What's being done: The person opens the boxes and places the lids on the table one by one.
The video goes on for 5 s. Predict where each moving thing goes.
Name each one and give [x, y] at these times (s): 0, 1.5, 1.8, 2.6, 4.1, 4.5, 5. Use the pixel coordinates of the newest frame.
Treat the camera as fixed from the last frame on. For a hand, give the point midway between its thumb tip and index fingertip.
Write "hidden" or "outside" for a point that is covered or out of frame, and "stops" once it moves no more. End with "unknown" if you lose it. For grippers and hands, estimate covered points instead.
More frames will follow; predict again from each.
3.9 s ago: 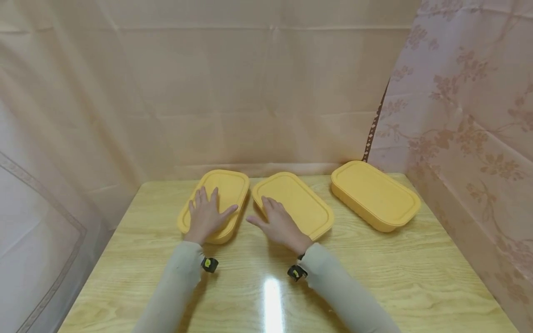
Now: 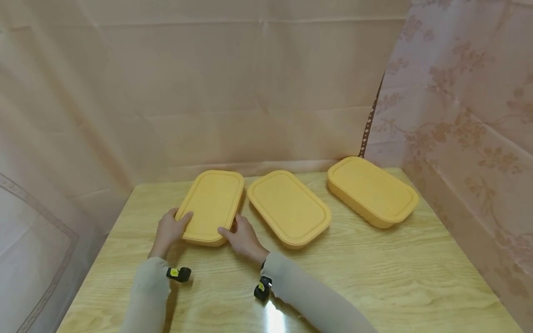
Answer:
yellow plastic lid: [210, 205] [201, 202] [197, 201] [193, 204] stops
yellow plastic box: [211, 213] [203, 209] [199, 208] [195, 211] stops
left hand: [187, 211] [178, 211] [174, 212] [170, 214] [171, 210] [178, 211] [191, 216]
right hand: [223, 222] [220, 219] [215, 218] [212, 217] [216, 216] stops

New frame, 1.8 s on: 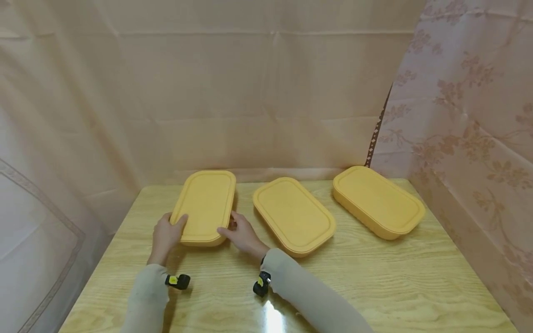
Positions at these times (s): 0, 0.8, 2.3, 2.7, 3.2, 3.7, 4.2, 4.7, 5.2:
left hand: [180, 214] [176, 216] [177, 212] [184, 213] [196, 219] [206, 233] stops
right hand: [220, 222] [217, 221] [221, 220] [222, 220] [222, 221] [221, 222] [223, 223] [220, 224] [215, 232]

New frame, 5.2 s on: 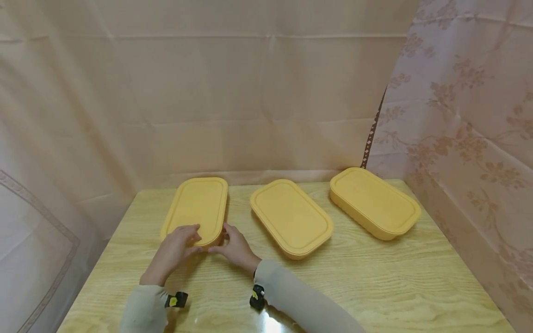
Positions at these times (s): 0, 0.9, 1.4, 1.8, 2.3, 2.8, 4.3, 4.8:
yellow plastic lid: [195, 211] [195, 211] [195, 210] [194, 209] [194, 210] [194, 210] [190, 200] [188, 197]
left hand: [202, 240] [202, 246] [203, 243] [202, 242] [200, 242] [208, 240] [192, 227] [185, 225]

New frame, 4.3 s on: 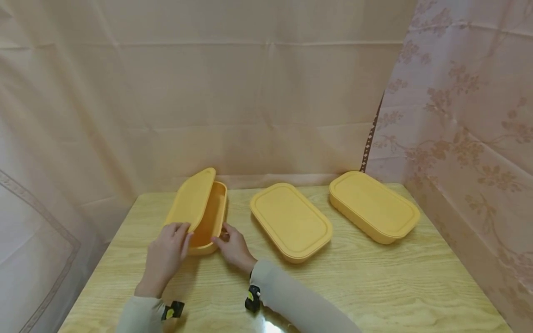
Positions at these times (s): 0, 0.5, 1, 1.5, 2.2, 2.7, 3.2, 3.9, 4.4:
yellow plastic lid: [191, 203] [189, 199] [184, 198] [176, 198] [165, 199] [160, 199] [156, 202] [158, 210] [159, 211]
left hand: [192, 229] [186, 227] [174, 225] [166, 224] [149, 219] [138, 218] [132, 222] [135, 226] [137, 228]

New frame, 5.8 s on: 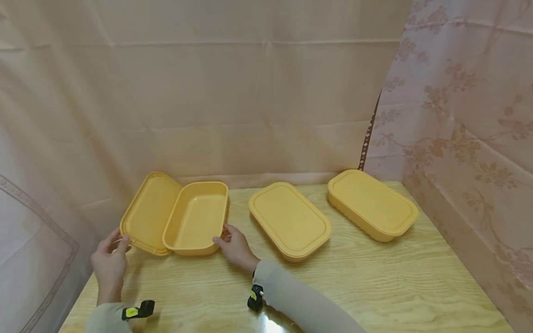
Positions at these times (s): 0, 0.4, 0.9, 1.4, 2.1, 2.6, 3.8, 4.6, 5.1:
yellow plastic lid: [152, 214] [151, 213] [150, 214] [149, 215] [147, 217] [146, 219] [145, 226] stops
left hand: [126, 231] [123, 232] [120, 233] [118, 235] [117, 238] [114, 241] [113, 254] [116, 260] [118, 262]

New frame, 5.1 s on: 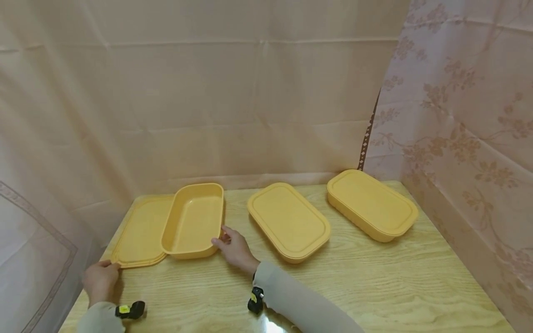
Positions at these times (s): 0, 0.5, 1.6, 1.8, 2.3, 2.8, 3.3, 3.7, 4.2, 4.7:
left hand: [114, 264] [114, 264] [141, 231] [148, 225] [166, 215] [185, 209] [204, 201] [222, 201] [240, 209] [254, 216]
right hand: [218, 232] [219, 231] [220, 220] [220, 218] [225, 214] [237, 207] [250, 203] [262, 200] [275, 201] [289, 203]

